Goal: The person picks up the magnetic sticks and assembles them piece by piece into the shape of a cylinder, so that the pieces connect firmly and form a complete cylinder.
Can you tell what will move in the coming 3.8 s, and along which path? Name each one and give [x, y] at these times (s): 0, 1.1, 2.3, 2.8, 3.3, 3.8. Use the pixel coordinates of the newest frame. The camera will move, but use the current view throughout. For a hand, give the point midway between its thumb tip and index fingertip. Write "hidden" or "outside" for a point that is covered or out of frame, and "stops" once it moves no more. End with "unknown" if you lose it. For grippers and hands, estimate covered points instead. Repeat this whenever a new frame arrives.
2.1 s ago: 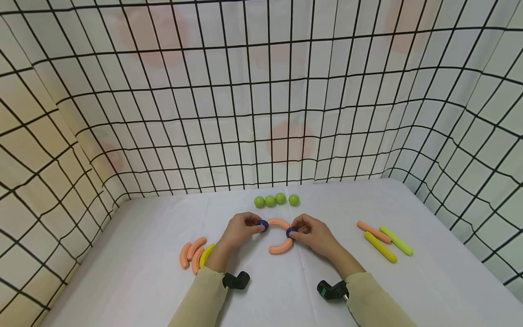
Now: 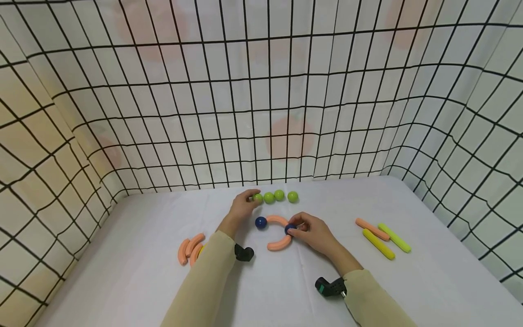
green magnetic ball: [258, 199] [253, 202] [252, 224] [256, 235] stops
left hand: [263, 195] [259, 199] [257, 221] [261, 233] stops
right hand: [292, 226] [292, 228] [292, 227] [291, 225] [287, 229] [285, 237]

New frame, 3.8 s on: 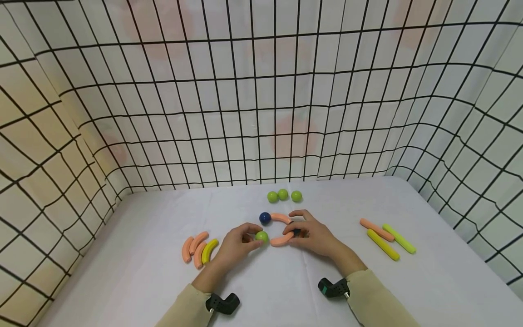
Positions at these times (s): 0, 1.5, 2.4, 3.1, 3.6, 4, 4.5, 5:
left hand: [267, 235] [269, 237] [269, 237] [259, 228] [230, 218] [209, 216] [196, 229] [196, 239]
right hand: [289, 237] [293, 225] [294, 224] stops

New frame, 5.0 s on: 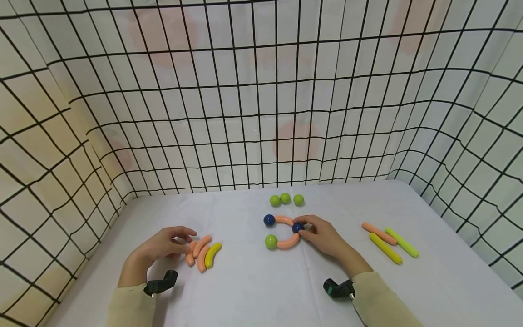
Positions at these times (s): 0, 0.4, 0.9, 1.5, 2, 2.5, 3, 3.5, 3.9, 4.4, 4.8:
curved pink magnetic stick: [190, 253] [190, 252] [187, 246] [187, 245] [186, 239] [189, 226] [202, 224] [212, 223] [225, 224] [247, 227] [254, 226]
left hand: [199, 243] [199, 245] [196, 239] [198, 238] [198, 230] [196, 217] [207, 217] [217, 217] [230, 218] [253, 219] [258, 219]

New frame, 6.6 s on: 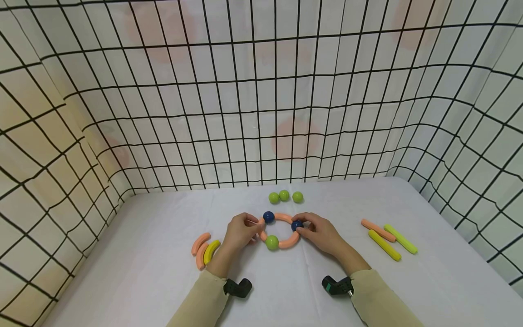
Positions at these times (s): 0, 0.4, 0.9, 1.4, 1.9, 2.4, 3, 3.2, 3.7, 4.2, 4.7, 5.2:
dark blue magnetic ball: [268, 217] [268, 217] [268, 217] [268, 217] [264, 224] [264, 229] [261, 229] [260, 229] [261, 235] stops
dark blue magnetic ball: [297, 226] [296, 226] [297, 226] [297, 227] [293, 226] [293, 226] [286, 218] [282, 214] [278, 214] stops
curved pink magnetic stick: [284, 217] [284, 217] [284, 217] [284, 217] [279, 220] [278, 223] [271, 219] [268, 217] [266, 220] stops
curved pink magnetic stick: [290, 242] [291, 243] [291, 242] [291, 243] [293, 245] [298, 243] [295, 231] [294, 226] [290, 221] stops
green magnetic ball: [272, 243] [273, 243] [273, 243] [274, 245] [278, 250] [285, 254] [288, 245] [291, 241] [294, 237] stops
curved pink magnetic stick: [261, 229] [263, 231] [263, 231] [263, 233] [264, 242] [268, 248] [270, 246] [272, 244] [278, 245] [280, 246] stops
left hand: [265, 224] [267, 225] [266, 225] [264, 220] [269, 223] [270, 228] [266, 228] [267, 228] [268, 234] stops
right hand: [298, 224] [298, 224] [298, 224] [298, 224] [297, 223] [298, 222] [298, 221] [296, 226] [296, 232] [297, 232] [322, 207] [356, 197]

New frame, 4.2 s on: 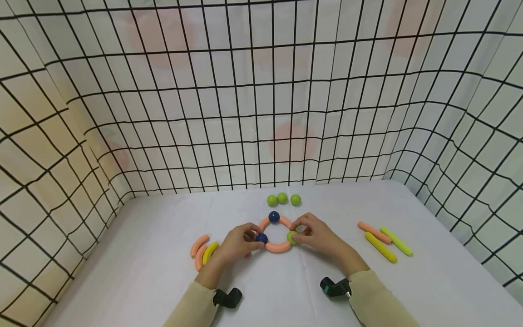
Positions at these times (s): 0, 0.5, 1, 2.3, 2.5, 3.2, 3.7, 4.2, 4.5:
straight pink magnetic stick: [374, 233] [374, 233] [374, 233] [362, 225] [362, 224] [364, 220] [357, 217] [341, 213] [329, 212]
right hand: [295, 233] [319, 209] [352, 199] [361, 222] [361, 222] [361, 210] [355, 201] [342, 198] [330, 199]

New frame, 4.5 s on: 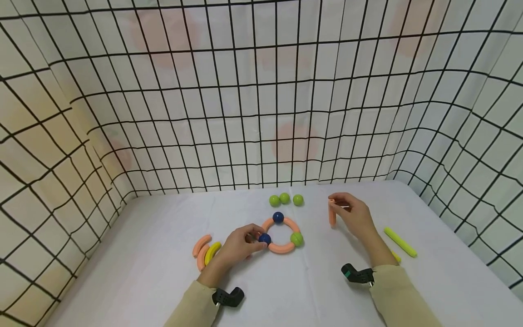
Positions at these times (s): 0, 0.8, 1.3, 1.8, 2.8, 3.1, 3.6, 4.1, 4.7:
straight pink magnetic stick: [332, 213] [297, 202] [284, 201] [278, 201] stops
right hand: [333, 199] [299, 190] [286, 189] [280, 191] [280, 191] [283, 191] [301, 196] [323, 199] [347, 195]

